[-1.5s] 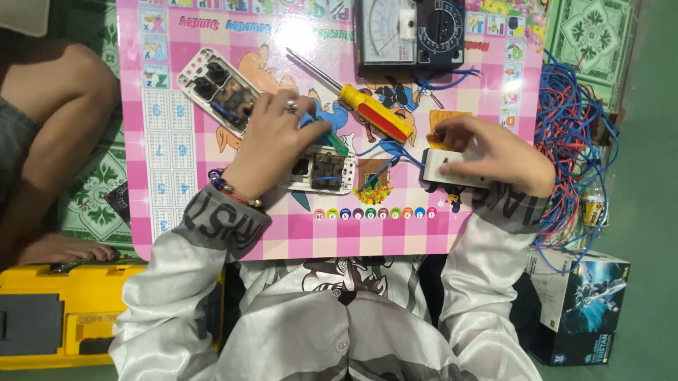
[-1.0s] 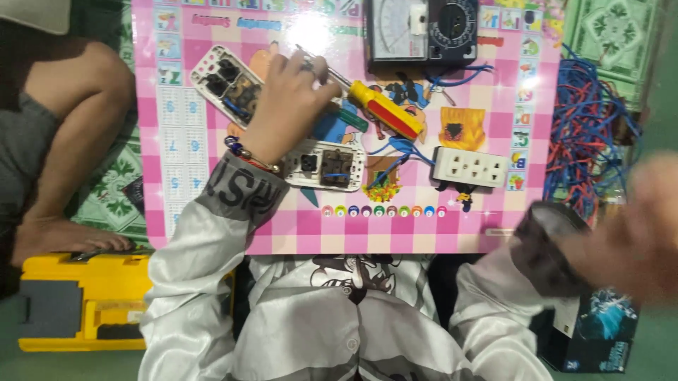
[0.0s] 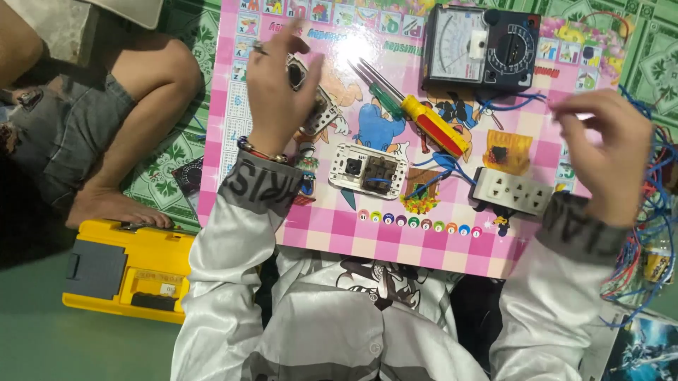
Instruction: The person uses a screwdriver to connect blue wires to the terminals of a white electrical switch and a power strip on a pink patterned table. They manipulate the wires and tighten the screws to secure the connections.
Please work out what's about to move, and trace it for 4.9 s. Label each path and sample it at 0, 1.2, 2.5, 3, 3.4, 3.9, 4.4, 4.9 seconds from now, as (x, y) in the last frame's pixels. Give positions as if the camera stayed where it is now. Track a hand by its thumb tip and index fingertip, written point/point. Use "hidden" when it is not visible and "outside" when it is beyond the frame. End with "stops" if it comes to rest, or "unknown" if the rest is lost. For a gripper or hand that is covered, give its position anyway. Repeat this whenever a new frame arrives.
white switch plate with one black module: (368, 171) (368, 171) (371, 171) (377, 154) (370, 152) (375, 166) (359, 179) (360, 180)
short blue wire: hidden (573, 96) (560, 94) (594, 92) (482, 137) (489, 123) (502, 115) (515, 115)
left hand: (322, 55)/(300, 22) (238, 36)/(221, 2) (362, 190)/(401, 153) (388, 194)/(413, 124) (331, 100)/(336, 64) (386, 208)/(397, 161) (371, 144)/(385, 132) (345, 126)/(357, 114)
right hand: (571, 125)/(561, 119) (564, 99)/(568, 101) (557, 94)/(564, 95) (601, 82)/(608, 81) (485, 133)/(494, 126) (489, 121)/(498, 117) (503, 114)/(508, 111) (514, 116)/(519, 112)

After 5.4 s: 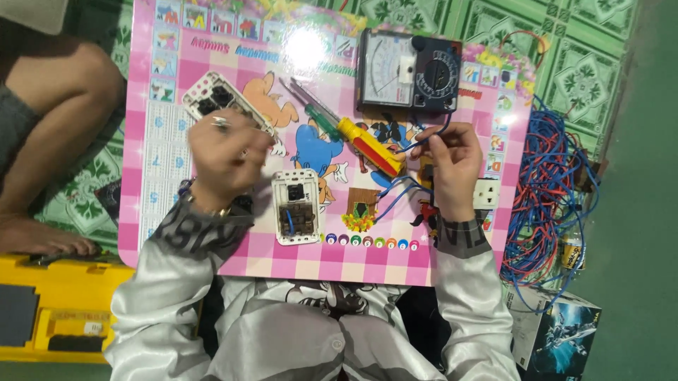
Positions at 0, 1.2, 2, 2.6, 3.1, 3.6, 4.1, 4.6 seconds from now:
white switch plate with one black module: (297, 206) (313, 192) (313, 188) (315, 185) (316, 184) (317, 188) stops
white power strip with blue leads: (480, 194) (480, 194) (480, 194) (480, 194) (470, 194) (444, 197) stops
short blue wire: (433, 135) (364, 184) (364, 180) (364, 169) (369, 169) (364, 162) (359, 160) (349, 153)
left hand: (263, 148)/(269, 149) (314, 218)/(343, 164) (317, 209)/(337, 164) (339, 184)/(335, 181) (337, 186)/(334, 184) (335, 186)/(334, 184) (335, 185)/(333, 185) (332, 184)/(328, 186)
right hand: (434, 135)/(440, 130) (374, 182)/(365, 177) (368, 177)/(355, 178) (394, 175)/(383, 173) (412, 184)/(409, 170) (366, 196)/(359, 185) (356, 189)/(347, 184) (357, 192)/(348, 182)

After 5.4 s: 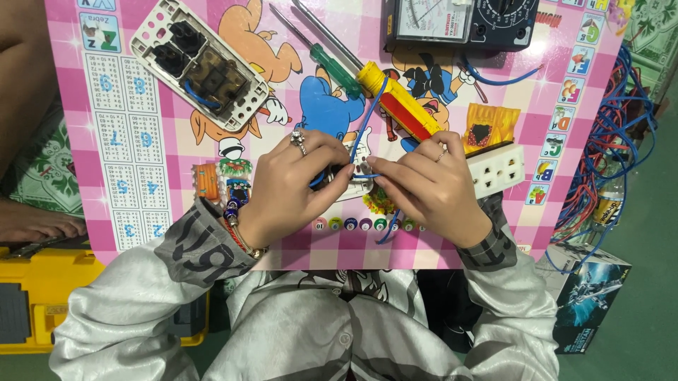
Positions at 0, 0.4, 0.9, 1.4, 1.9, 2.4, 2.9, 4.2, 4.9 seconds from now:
white power strip with blue leads: (486, 173) (484, 173) (483, 175) (482, 174) (482, 175) (476, 182) stops
short blue wire: (368, 116) (366, 116) (364, 115) (365, 113) (378, 124) (392, 148) (393, 152) (393, 147) (397, 166)
left hand: (349, 164)/(348, 167) (350, 165)/(346, 169) (348, 165)/(343, 167) (348, 163)/(346, 163) (348, 167)/(346, 166) (347, 170)/(348, 168) (348, 169)/(348, 170) (353, 185)/(364, 168) (307, 142)/(310, 127)
right hand: (378, 173)/(371, 163) (379, 176)/(365, 173) (378, 176)/(368, 176) (375, 179)/(364, 178) (376, 178)/(366, 178) (372, 179)/(359, 177) (371, 179)/(358, 176) (400, 155)/(385, 143) (545, 71)/(541, 67)

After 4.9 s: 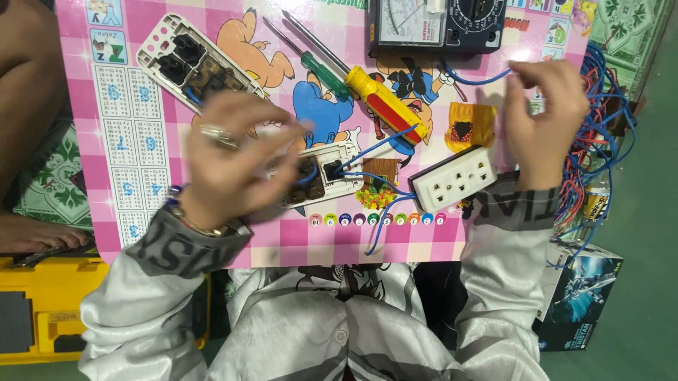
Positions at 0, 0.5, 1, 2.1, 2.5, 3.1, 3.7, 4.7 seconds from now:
white switch plate with two black modules: (201, 72) (207, 82) (208, 93) (329, 243) (349, 234) (314, 231) stops
short curved blue wire: (477, 81) (477, 90) (473, 97) (475, 98) (484, 91) (399, 210) (362, 235) (362, 248)
left hand: (297, 140)/(299, 126) (244, 137)/(143, 27) (258, 125)/(145, 45) (304, 283)/(355, 224) (314, 235)/(347, 206) (313, 259)/(316, 218) (342, 248)/(336, 242) (344, 248)/(340, 245)
right hand: (513, 73)/(510, 70) (472, 87)/(476, 88) (469, 90)/(474, 89) (469, 90)/(474, 90) (485, 87)/(490, 91) (410, 193)/(406, 196) (368, 229)/(361, 222) (373, 247)/(368, 237)

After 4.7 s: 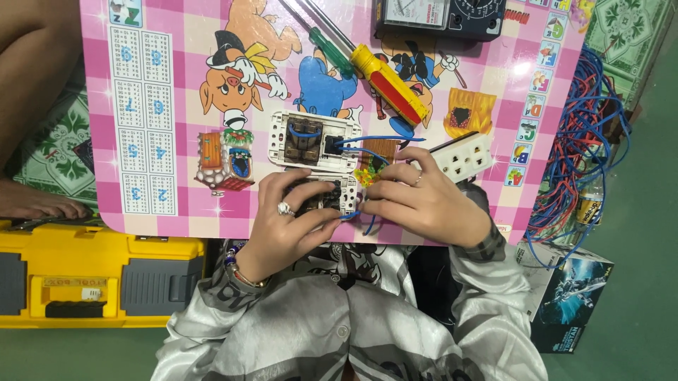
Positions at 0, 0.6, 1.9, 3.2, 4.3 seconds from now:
white switch plate with one black module: (314, 142) (314, 142) (314, 142) (314, 142) (317, 126)
white switch plate with two black modules: (316, 198) (317, 195) (317, 196) (319, 197) (323, 175)
short curved blue wire: (358, 213) (358, 243) (360, 233) (365, 226) (371, 206)
left hand: (340, 218)/(336, 214) (342, 224)/(339, 218) (344, 222)/(340, 215) (348, 219)/(340, 218) (350, 200)/(343, 196)
right hand: (369, 212)/(364, 205) (364, 224)/(365, 215) (351, 209)/(353, 205) (472, 180)/(460, 171) (366, 164)/(366, 161)

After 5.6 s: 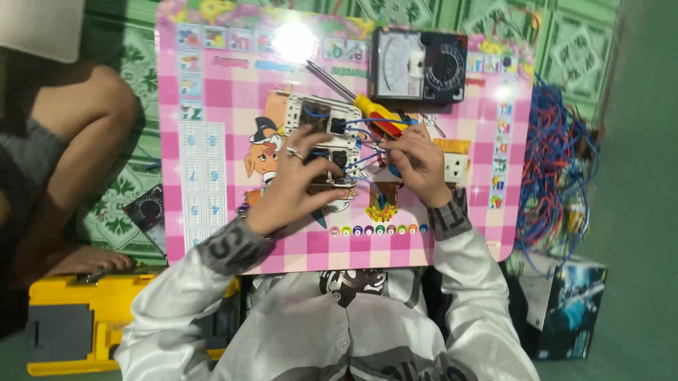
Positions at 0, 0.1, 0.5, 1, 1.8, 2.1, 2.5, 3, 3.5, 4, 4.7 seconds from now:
white switch plate with one black module: (323, 117) (326, 125) (327, 126) (329, 131) (330, 140) stops
white switch plate with two black modules: (321, 162) (325, 166) (326, 169) (326, 171) (323, 181) stops
white power strip with blue leads: (445, 167) (447, 168) (446, 172) (446, 172) (439, 168) (440, 171) (437, 159) (436, 143) (436, 143) (436, 143) (482, 173)
short blue wire: (376, 121) (376, 121) (376, 121) (376, 121) (376, 121) (376, 121) (376, 121) (376, 121) (376, 121) (405, 144) (418, 168)
left hand: (345, 192)/(337, 173) (335, 173)/(326, 156) (313, 141)/(300, 109) (326, 184)/(315, 106) (326, 184)/(322, 122) (311, 142)/(318, 128) (312, 141)/(318, 129) (313, 143)/(319, 130) (314, 143)/(319, 129) (313, 144)/(319, 129) (321, 155)/(319, 128)
right hand: (392, 152)/(381, 149) (390, 161)/(382, 161) (362, 178)/(379, 174) (399, 156)/(394, 157) (428, 161)/(425, 150) (417, 198)/(424, 166) (421, 191)/(421, 157) (371, 155)/(366, 145) (375, 151)/(366, 139) (425, 143)/(422, 139) (470, 199)/(476, 163)

